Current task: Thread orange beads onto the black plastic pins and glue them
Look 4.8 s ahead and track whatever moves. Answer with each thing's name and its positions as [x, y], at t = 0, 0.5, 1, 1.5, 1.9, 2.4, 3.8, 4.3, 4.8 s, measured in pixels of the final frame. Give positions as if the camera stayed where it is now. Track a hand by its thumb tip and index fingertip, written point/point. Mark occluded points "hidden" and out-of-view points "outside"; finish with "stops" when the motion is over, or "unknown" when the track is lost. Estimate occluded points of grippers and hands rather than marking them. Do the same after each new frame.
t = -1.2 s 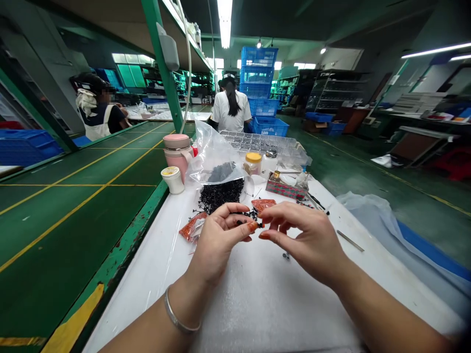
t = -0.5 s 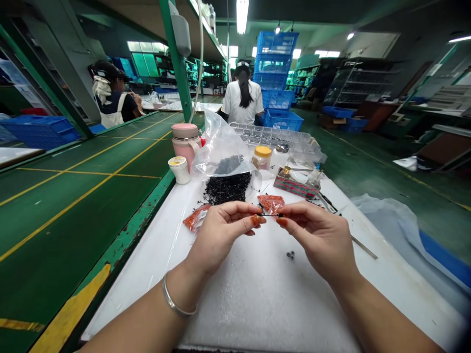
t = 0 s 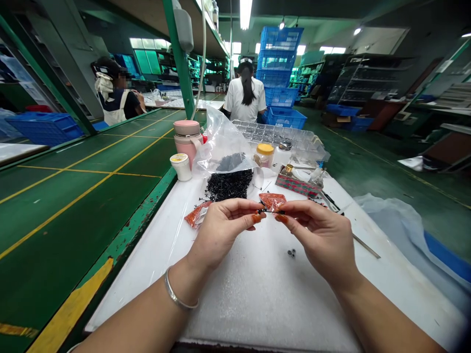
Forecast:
black plastic pin with orange beads: [269, 213] [270, 212] [270, 212] [269, 215] [266, 218] [265, 218] [260, 240] stops
left hand: [265, 217]/[265, 208] [267, 216]/[263, 209] [268, 217]/[264, 211] [266, 218]/[264, 214] [262, 219]/[262, 216] [262, 220]/[261, 215] [240, 239]/[255, 237] [245, 229]/[253, 230] [256, 221]/[260, 218]
right hand: [281, 216]/[278, 210] [278, 219]/[277, 212] [277, 217]/[278, 213] [275, 219]/[274, 215] [274, 220]/[271, 218] [273, 221]/[271, 217] [276, 246]/[267, 242] [280, 229]/[270, 231] [424, 162]/[405, 157]

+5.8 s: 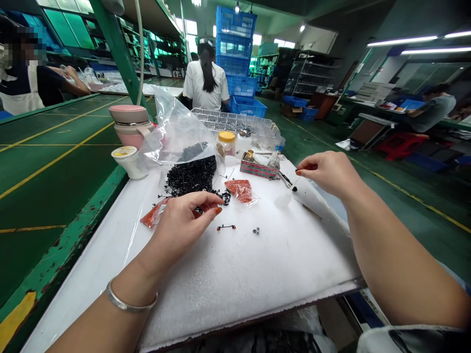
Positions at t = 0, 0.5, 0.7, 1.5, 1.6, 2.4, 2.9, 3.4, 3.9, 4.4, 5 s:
black plastic pin with orange beads: hidden hidden hidden hidden [286, 169] [233, 211] [229, 242] [226, 241] [225, 242] [230, 248] [230, 249]
left hand: [219, 207]/[223, 204] [218, 207]/[223, 204] [219, 208]/[224, 205] [219, 208]/[224, 206] [219, 209]/[225, 207] [236, 224]/[235, 209] [223, 245]/[222, 247] [210, 240]/[215, 239] [215, 241]/[218, 245] [222, 235]/[229, 235] [225, 258]/[225, 253]
right hand: [300, 172]/[298, 173] [286, 177]/[284, 179] [284, 182]/[284, 183] [287, 177]/[282, 176] [294, 170]/[289, 169] [246, 211]/[240, 211] [237, 243]/[237, 247] [238, 246]/[235, 244] [235, 252]/[236, 255] [242, 245]/[231, 253] [239, 242]/[239, 247]

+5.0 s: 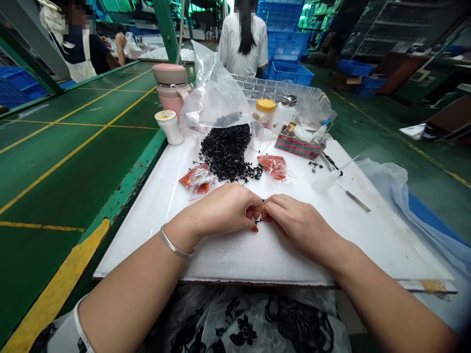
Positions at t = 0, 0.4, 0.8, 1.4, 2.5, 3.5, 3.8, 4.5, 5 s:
black plastic pin with orange beads: [258, 221] [259, 220] [260, 213] [259, 210] stops
left hand: [254, 226]/[255, 222] [254, 223]/[255, 222] [248, 213]/[250, 215] [245, 209]/[247, 208] [236, 204]/[236, 204] [237, 205]/[236, 207] stops
right hand: [268, 216]/[267, 220] [270, 218]/[266, 220] [271, 215]/[268, 216] [269, 214]/[270, 210] stops

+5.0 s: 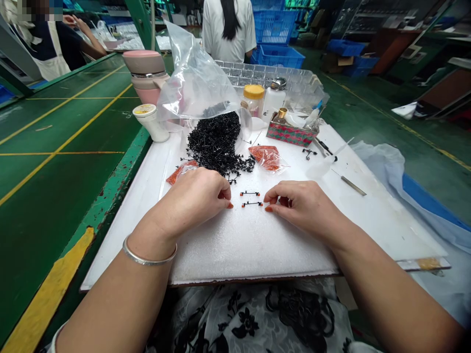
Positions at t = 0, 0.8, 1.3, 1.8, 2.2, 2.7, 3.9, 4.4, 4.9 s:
left hand: [228, 203]/[228, 205] [228, 203]/[228, 205] [228, 203]/[228, 205] [228, 203]/[228, 206] [229, 201]/[229, 202] [234, 191]/[233, 192] [232, 168]/[234, 167] [215, 179]/[226, 178] [220, 179]/[228, 181]
right hand: [269, 206]/[266, 205] [269, 206]/[266, 205] [270, 206]/[266, 205] [269, 206]/[265, 206] [256, 205]/[251, 190] [272, 194]/[267, 200] [391, 85]/[384, 84] [255, 172]/[249, 178] [263, 166]/[260, 171]

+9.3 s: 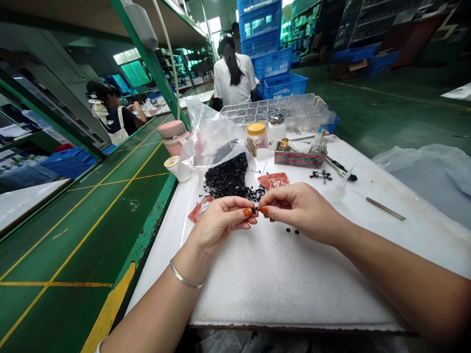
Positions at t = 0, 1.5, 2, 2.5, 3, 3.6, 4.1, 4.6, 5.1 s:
bare black plastic pin: [256, 209] [258, 207] [259, 213] [275, 197] [275, 197] [259, 217] [262, 218] [260, 222] [259, 231]
left hand: [256, 211]/[254, 207] [254, 208]/[255, 205] [258, 212]/[255, 210] [272, 225]/[276, 225] [285, 228]/[289, 232] [258, 226]/[257, 222] [258, 219]/[259, 220] [255, 225]/[254, 225] [256, 235]/[252, 235]
right hand: [264, 211]/[260, 216] [266, 205]/[262, 210] [261, 211]/[263, 216] [279, 198]/[278, 204] [272, 194]/[277, 201] [263, 215]/[271, 222] [262, 220]/[269, 229] [267, 195]/[270, 204] [272, 197]/[277, 205]

